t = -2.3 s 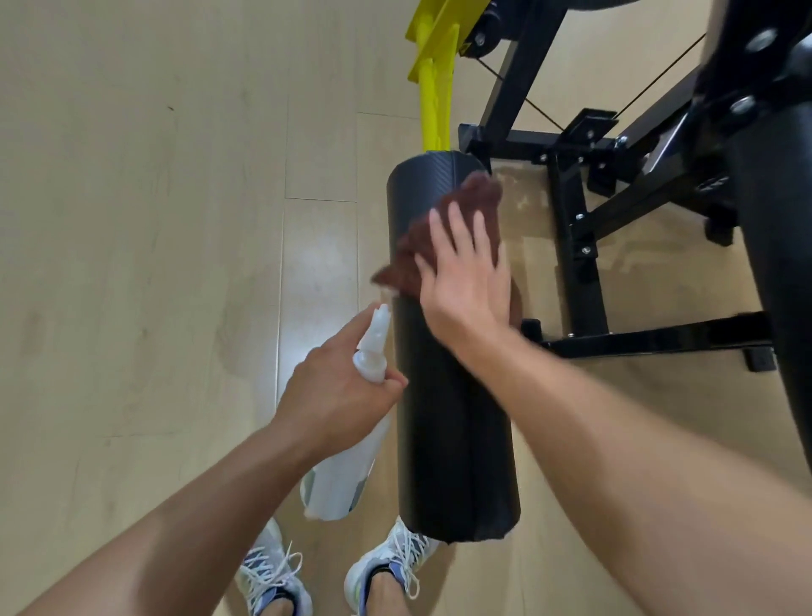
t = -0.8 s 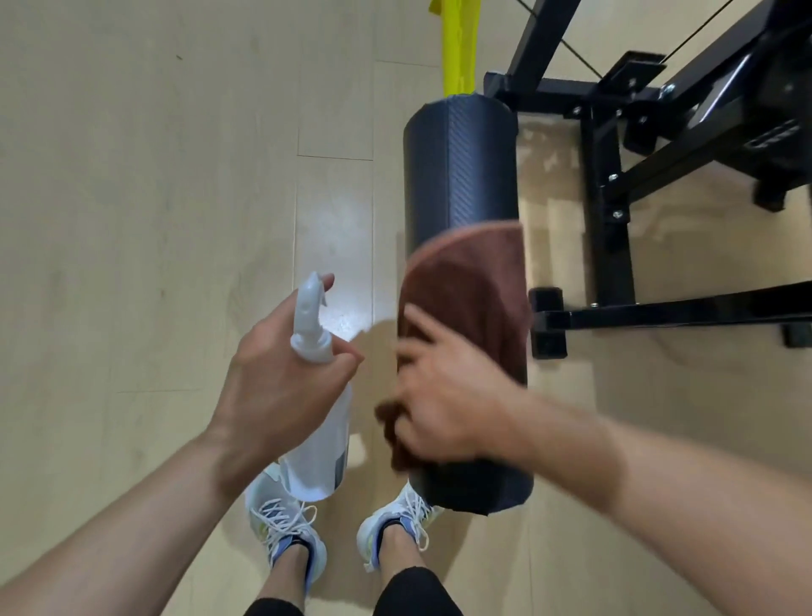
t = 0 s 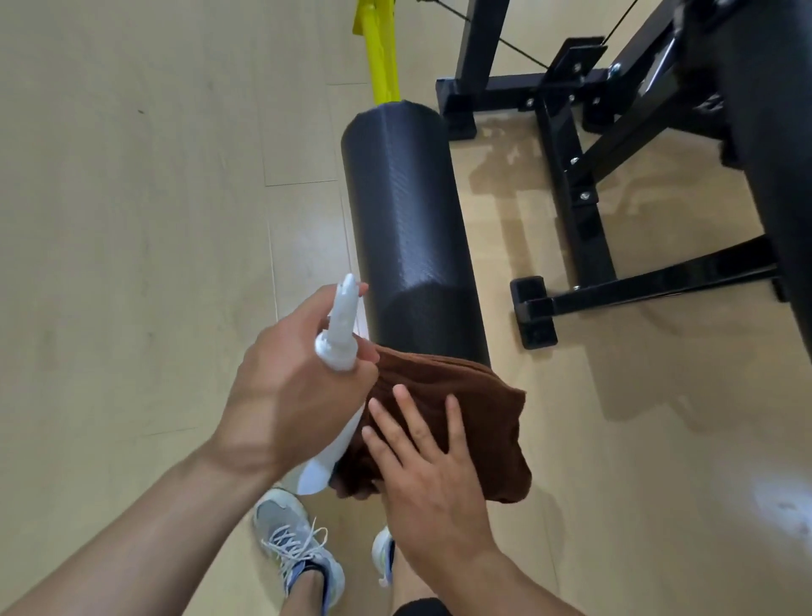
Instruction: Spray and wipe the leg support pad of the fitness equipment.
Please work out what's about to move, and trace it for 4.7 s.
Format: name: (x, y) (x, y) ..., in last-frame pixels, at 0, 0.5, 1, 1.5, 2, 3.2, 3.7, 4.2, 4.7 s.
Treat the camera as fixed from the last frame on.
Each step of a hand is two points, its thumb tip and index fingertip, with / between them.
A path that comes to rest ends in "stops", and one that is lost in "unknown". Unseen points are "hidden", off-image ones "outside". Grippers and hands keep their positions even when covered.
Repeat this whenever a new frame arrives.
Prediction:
white spray bottle: (335, 400) (356, 417) (380, 433) (397, 424) (407, 413) (408, 582) (374, 610) (317, 577) (340, 446)
brown cleaning cloth: (438, 422) (450, 436) (456, 444) (471, 424) (475, 413) (530, 481) (565, 484) (459, 425) (424, 280)
left hand: (366, 360)/(374, 298) (390, 365)/(397, 305) (426, 379)/(423, 318) (434, 340)/(421, 290) (452, 333)/(443, 314) (453, 526)/(462, 464) (403, 559)/(410, 494) (357, 513)/(352, 404) (371, 394)/(369, 313)
right hand: (381, 470)/(372, 425) (514, 377)/(501, 377) (506, 397)/(490, 394) (500, 365)/(492, 364) (489, 385)/(483, 383) (594, 474)/(596, 453) (624, 481)/(632, 462) (435, 445)/(552, 386) (392, 267)/(460, 226)

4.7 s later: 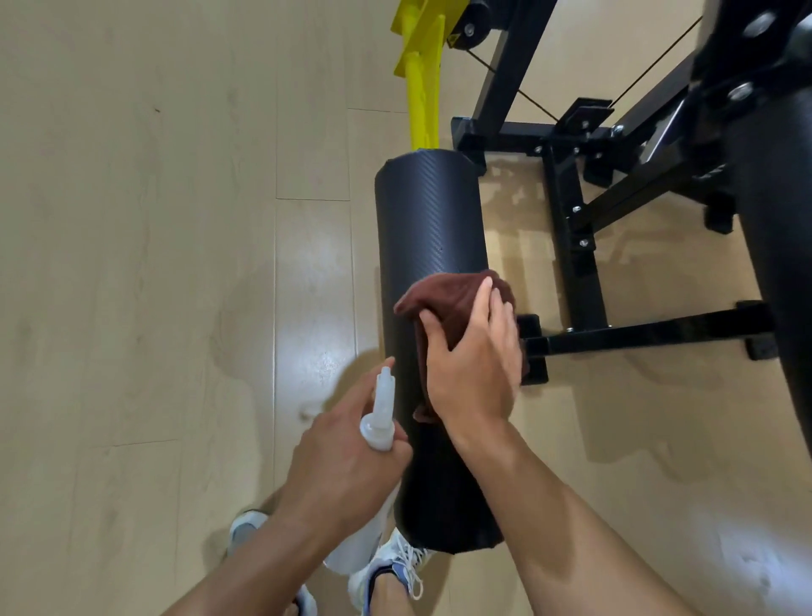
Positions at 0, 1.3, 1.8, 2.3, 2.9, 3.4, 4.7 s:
white spray bottle: (368, 489) (362, 445) (366, 491) (406, 502) (423, 527) (425, 467) (337, 563)
brown cleaning cloth: (454, 324) (426, 195) (450, 314) (536, 494) (516, 448) (528, 469) (452, 364)
left hand: (399, 437)/(404, 355) (390, 393)/(385, 348) (388, 430)/(398, 365) (442, 441)/(442, 418) (466, 462)/(470, 406) (471, 392)/(467, 358) (370, 496)/(379, 427)
right hand: (426, 309)/(492, 274) (380, 202)/(412, 135) (400, 388)/(413, 320) (594, 505)/(592, 478) (503, 434)/(496, 445) (544, 437)/(528, 436) (403, 369)/(412, 317)

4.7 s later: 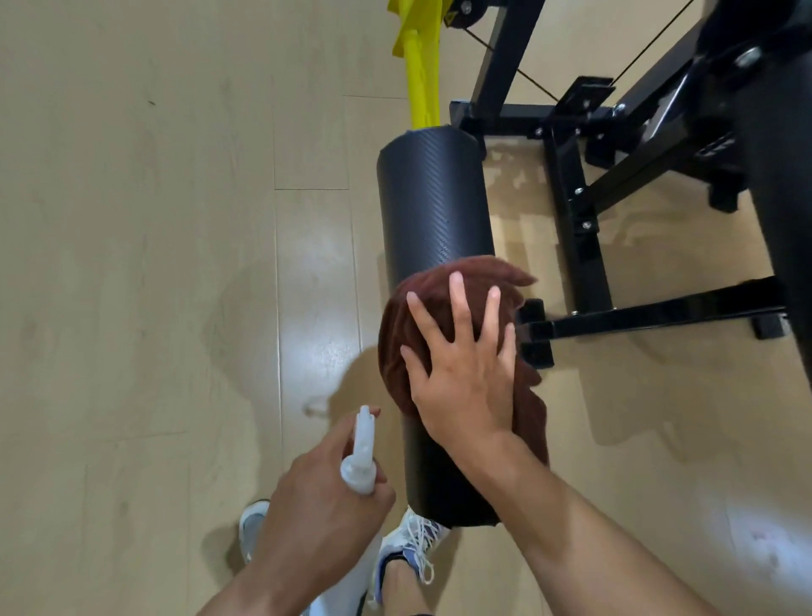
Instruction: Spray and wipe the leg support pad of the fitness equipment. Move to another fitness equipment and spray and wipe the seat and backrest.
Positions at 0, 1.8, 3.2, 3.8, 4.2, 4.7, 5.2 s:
brown cleaning cloth: (459, 343) outside hidden hidden hidden hidden hidden
right hand: (409, 349)/(417, 297) outside unknown

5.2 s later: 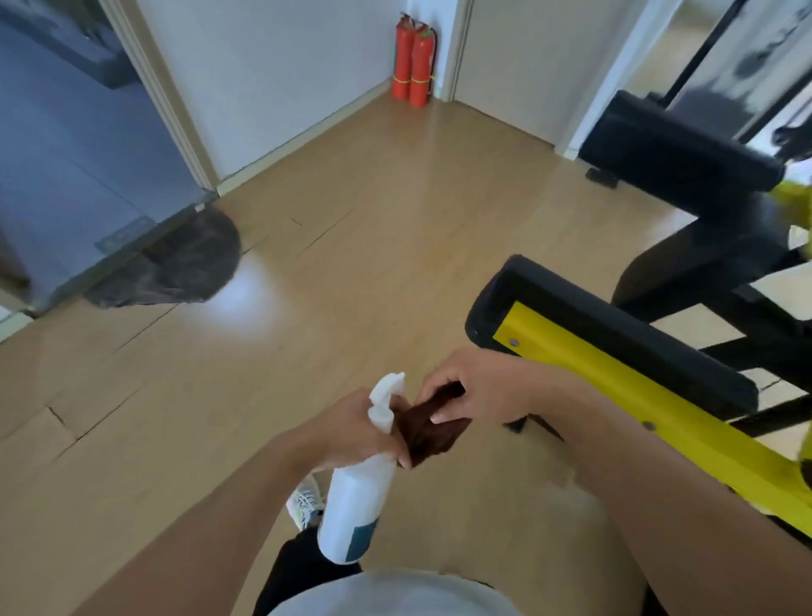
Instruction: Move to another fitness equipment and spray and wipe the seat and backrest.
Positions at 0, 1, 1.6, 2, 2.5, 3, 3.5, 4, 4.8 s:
white spray bottle: (363, 480) (422, 148) (484, 144) (546, 145) (611, 175) (649, 184) (630, 190) (644, 178) (618, 194)
brown cleaning cloth: (429, 425) (464, 156) (543, 156) (560, 167) (618, 242) (624, 265) (622, 276) (622, 279) (618, 285)
left hand: (407, 459)/(412, 440) (453, 150)/(452, 145) (505, 152)/(513, 160) (565, 159)/(577, 156) (644, 192)/(657, 189) (699, 189)/(728, 187) (667, 201)/(686, 200) (689, 191)/(714, 189) (657, 219)/(680, 217)
right hand: (436, 411)/(422, 413) (486, 135)/(479, 154) (542, 170)/(545, 168) (590, 180)/(592, 160) (634, 230)/(625, 243) (632, 254)/(612, 247) (646, 272)/(629, 287) (651, 276)/(633, 298) (648, 280)/(626, 301)

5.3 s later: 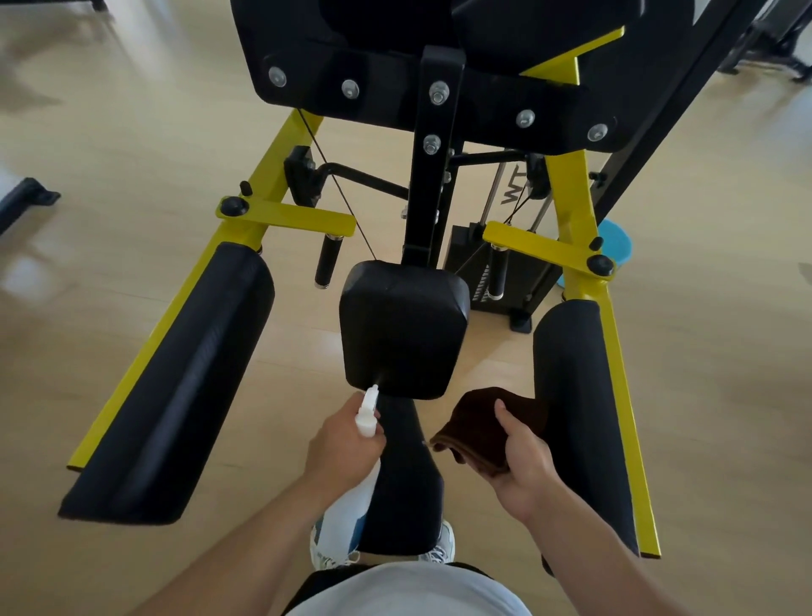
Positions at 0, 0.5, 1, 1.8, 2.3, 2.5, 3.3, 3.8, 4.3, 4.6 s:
white spray bottle: (350, 489) (342, 449) (361, 433) (459, 443) (425, 505) (420, 504) (364, 474) (293, 357) (295, 337) (298, 327)
brown cleaning cloth: (487, 429) (474, 436) (472, 424) (566, 377) (562, 386) (561, 386) (519, 374) (426, 292) (392, 306) (356, 293)
left hand: (381, 429)/(375, 414) (356, 410)/(353, 390) (388, 392)/(385, 372) (481, 382)/(474, 365) (450, 448)/(448, 438) (441, 455)/(440, 437) (372, 421)/(363, 409) (309, 309)/(292, 264) (308, 291)/(314, 260) (304, 287)/(305, 257)
right hand: (490, 406)/(491, 416) (477, 414)/(485, 425) (477, 402)/(483, 409) (556, 358)/(552, 354) (547, 372)/(541, 369) (546, 372)/(540, 373) (521, 354)/(521, 351) (375, 380)/(388, 309) (364, 331)/(382, 247) (346, 326)/(336, 292)

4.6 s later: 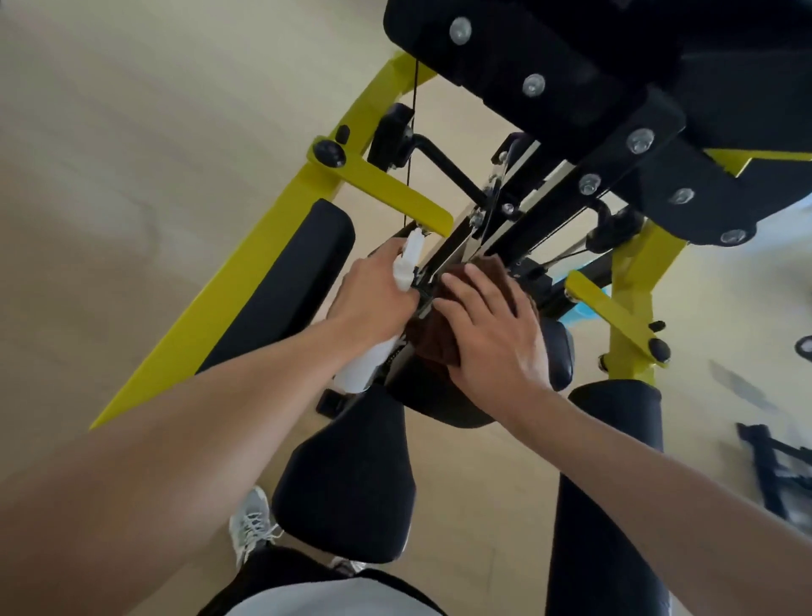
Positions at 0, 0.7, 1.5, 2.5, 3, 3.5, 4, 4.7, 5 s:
white spray bottle: (378, 328) (371, 315) (386, 314) (363, 328) (396, 350) (393, 355) (367, 334) (421, 331) (446, 354)
brown cleaning cloth: (463, 315) (470, 294) (490, 332) (427, 379) (484, 440) (543, 338) (452, 341) (565, 403) (500, 430)
left hand: (403, 287)/(409, 250) (396, 281)/(402, 235) (405, 292)/(422, 244) (390, 301)/(406, 253) (407, 341)/(439, 287) (412, 340)/(436, 289) (387, 304)/(395, 255) (432, 329)/(464, 275) (457, 350)/(492, 297)
right hand: (440, 347)/(436, 304) (486, 345)/(458, 291) (458, 348)/(492, 272) (482, 412)/(441, 378) (514, 416)/(503, 417) (505, 352)/(528, 307) (404, 375)/(411, 350) (533, 410)/(578, 362) (493, 400)/(514, 386)

